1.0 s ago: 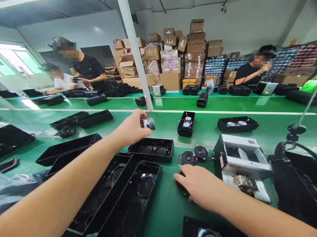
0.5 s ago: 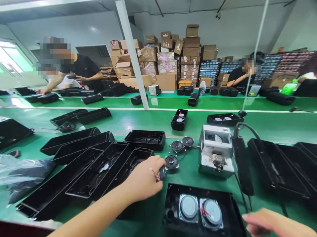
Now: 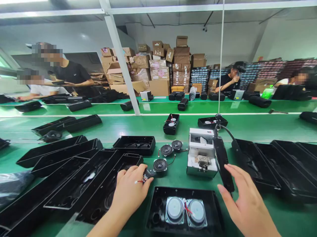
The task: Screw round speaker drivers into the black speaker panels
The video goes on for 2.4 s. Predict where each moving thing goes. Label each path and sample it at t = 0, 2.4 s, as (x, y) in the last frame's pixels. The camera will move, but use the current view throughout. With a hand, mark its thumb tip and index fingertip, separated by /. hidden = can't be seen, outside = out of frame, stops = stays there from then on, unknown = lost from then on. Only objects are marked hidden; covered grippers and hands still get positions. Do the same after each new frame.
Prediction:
left hand: (148, 177)/(149, 172) (197, 222)/(201, 205)

